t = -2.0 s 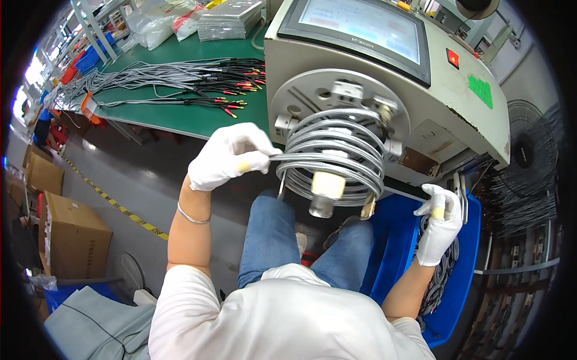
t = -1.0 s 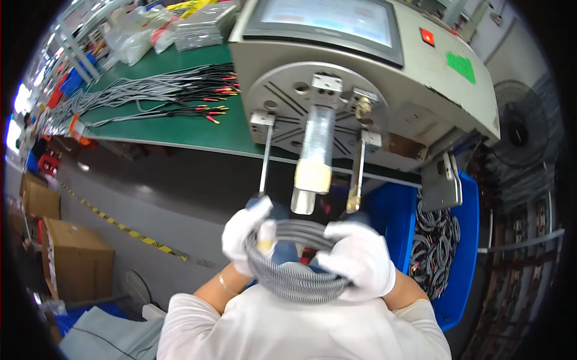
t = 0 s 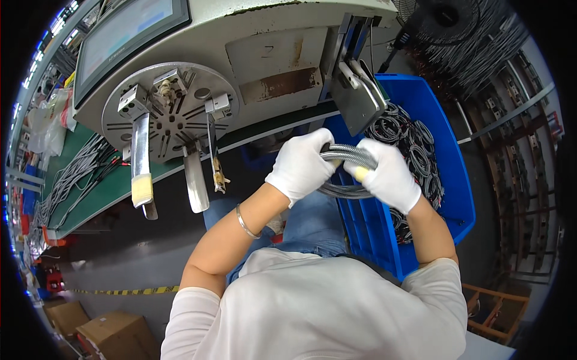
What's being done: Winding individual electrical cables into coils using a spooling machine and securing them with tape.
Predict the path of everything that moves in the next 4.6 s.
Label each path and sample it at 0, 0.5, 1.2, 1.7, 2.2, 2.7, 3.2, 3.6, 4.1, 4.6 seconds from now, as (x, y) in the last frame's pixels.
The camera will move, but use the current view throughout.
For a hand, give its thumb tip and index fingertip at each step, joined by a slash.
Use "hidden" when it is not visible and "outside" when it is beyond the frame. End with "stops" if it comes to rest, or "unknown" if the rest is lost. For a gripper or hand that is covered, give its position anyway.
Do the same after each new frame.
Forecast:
grey braided cable with red and black plugs: (347, 169) (356, 166) (409, 199) (388, 112) (375, 89) (383, 120) (367, 156) (354, 161) (341, 159) (341, 157)
left hand: (337, 150)/(327, 151) (345, 165)/(342, 165) (394, 173)/(391, 178) (365, 74)/(357, 65) (344, 56)/(336, 59) (349, 85)/(349, 76) (360, 176)/(361, 136) (343, 174)/(336, 160) (341, 177)/(331, 181) (344, 164)/(333, 177)
right hand: (350, 166)/(358, 164) (367, 160)/(367, 153) (384, 138)/(385, 123) (381, 58)/(377, 68) (367, 50)/(363, 54) (385, 60)/(379, 59) (384, 144)/(373, 127) (367, 152)/(358, 139) (353, 148)/(358, 142) (338, 146)/(355, 143)

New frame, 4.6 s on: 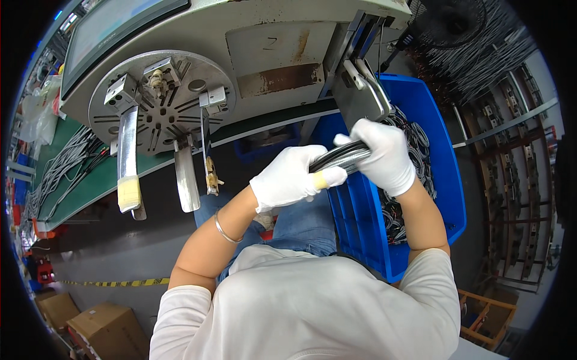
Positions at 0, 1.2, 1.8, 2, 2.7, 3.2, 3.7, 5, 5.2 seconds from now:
grey braided cable with red and black plugs: (341, 158) (393, 55) (373, 44) (372, 47) (436, 184) hidden hidden hidden hidden
grey braided cable with red and black plugs: hidden hidden hidden hidden hidden hidden (72, 188) (36, 221) (50, 253)
left hand: (344, 167)/(330, 178) (381, 71)/(374, 77) (347, 50)/(338, 50) (350, 53)/(340, 51) (349, 198)/(346, 183) (227, 203)/(226, 201) (93, 193)/(87, 191) (179, 212)/(149, 143) (198, 279)/(184, 221)
right hand: (339, 147)/(356, 145) (415, 52)/(402, 60) (372, 43)/(364, 46) (369, 45)/(364, 47) (456, 176)/(453, 171) (376, 218)/(377, 224) (390, 194)/(390, 197) (355, 240)/(361, 103) (282, 213)/(290, 202)

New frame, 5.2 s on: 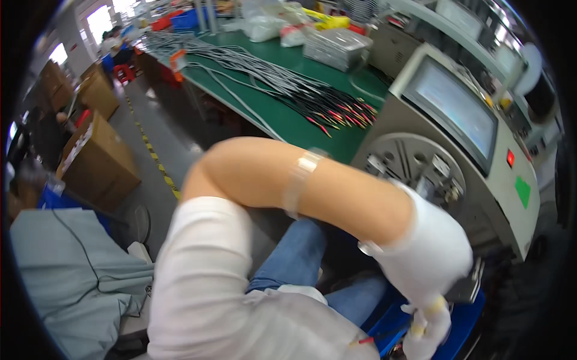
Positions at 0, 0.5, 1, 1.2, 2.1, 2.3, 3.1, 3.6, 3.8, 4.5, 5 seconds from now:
grey braided cable with red and black plugs: (257, 117) (357, 144) (352, 141) (443, 180) (366, 168) (369, 164) (392, 192) (396, 204) (396, 203) (404, 204) (370, 260)
left hand: (425, 304)/(416, 270) (394, 230)/(404, 232) (441, 193)/(451, 195) (421, 172)/(432, 169) (306, 163)/(306, 162) (302, 157)/(301, 157) (299, 169)/(298, 169) (299, 162)/(302, 159) (299, 165)/(303, 161) (348, 220)/(372, 159) (344, 228)/(344, 199)
right hand: (422, 304)/(417, 302) (431, 283)/(427, 277) (433, 211)/(443, 213) (434, 210)/(443, 214) (476, 224)/(473, 221) (486, 243)/(482, 240) (481, 263)/(476, 259) (481, 272)/(476, 267) (481, 275)/(476, 270) (449, 245)/(461, 224) (362, 292)/(395, 254)

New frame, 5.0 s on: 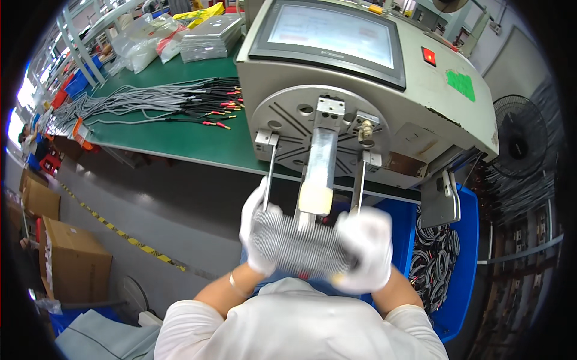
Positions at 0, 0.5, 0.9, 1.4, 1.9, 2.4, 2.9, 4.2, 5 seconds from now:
grey braided cable with red and black plugs: (302, 247) (332, 263) (378, 252) (403, 241) (424, 288) (460, 270) (459, 196) (426, 245) (412, 247)
left hand: (277, 215)/(260, 188) (322, 259)/(326, 254) (375, 240)/(372, 236) (401, 227)/(390, 229) (432, 268)/(434, 267) (451, 240)/(463, 221) (455, 168)/(445, 165) (407, 252)/(416, 226) (402, 256)/(392, 248)
right hand: (320, 275)/(327, 228) (335, 273)/(341, 262) (374, 265)/(385, 259) (405, 256)/(408, 251) (427, 254)/(436, 234) (482, 210)/(473, 216) (454, 168)/(456, 167) (436, 245)/(437, 233) (415, 250)/(426, 246)

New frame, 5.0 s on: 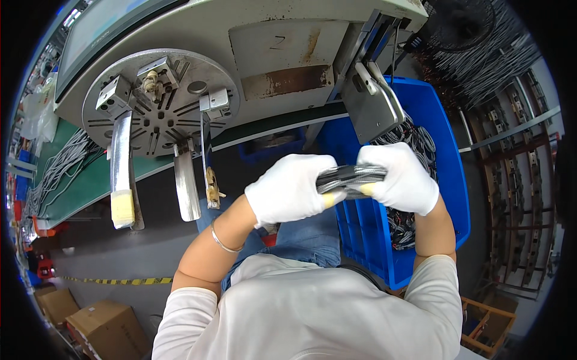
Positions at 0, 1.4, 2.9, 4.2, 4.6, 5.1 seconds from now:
grey braided cable with red and black plugs: (351, 179) (310, 182) hidden (454, 130) (440, 74) (387, 40)
left hand: (342, 195)/(326, 188) (326, 204)/(315, 215) (341, 200)/(344, 190) (418, 172)/(409, 119) (402, 76)/(393, 68) (366, 52)/(364, 58)
right hand: (357, 181)/(369, 172) (318, 169)/(324, 164) (333, 175)/(316, 165) (434, 106)/(441, 81) (424, 64)/(426, 54) (389, 42)/(383, 52)

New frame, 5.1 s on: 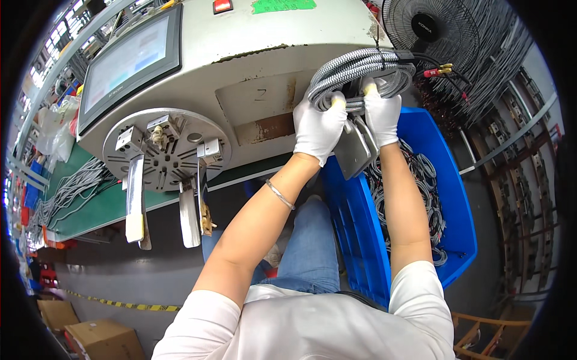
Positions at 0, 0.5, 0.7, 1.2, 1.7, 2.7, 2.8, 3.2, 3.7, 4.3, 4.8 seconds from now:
grey braided cable with red and black plugs: (362, 77) (364, 94) (366, 96) (409, 204) (390, 260) hidden hidden hidden hidden hidden hidden
left hand: (342, 93)/(341, 99) (339, 99)/(330, 98) (341, 96)/(330, 94) (379, 183)/(381, 161) (375, 227)/(376, 228) (193, 249)/(197, 249) (197, 256)/(200, 260) (247, 321)/(246, 321) (240, 311)/(242, 312) (243, 312)/(243, 314) (246, 305)/(246, 307)
right hand: (366, 78)/(362, 89) (361, 85)/(361, 89) (362, 87)/(364, 91) (438, 153)/(418, 151) (404, 215)/(399, 204) (400, 211)/(393, 205) (388, 216)/(389, 210) (276, 241)/(270, 235) (262, 237)/(261, 240) (258, 241)/(257, 243) (267, 238)/(266, 241)

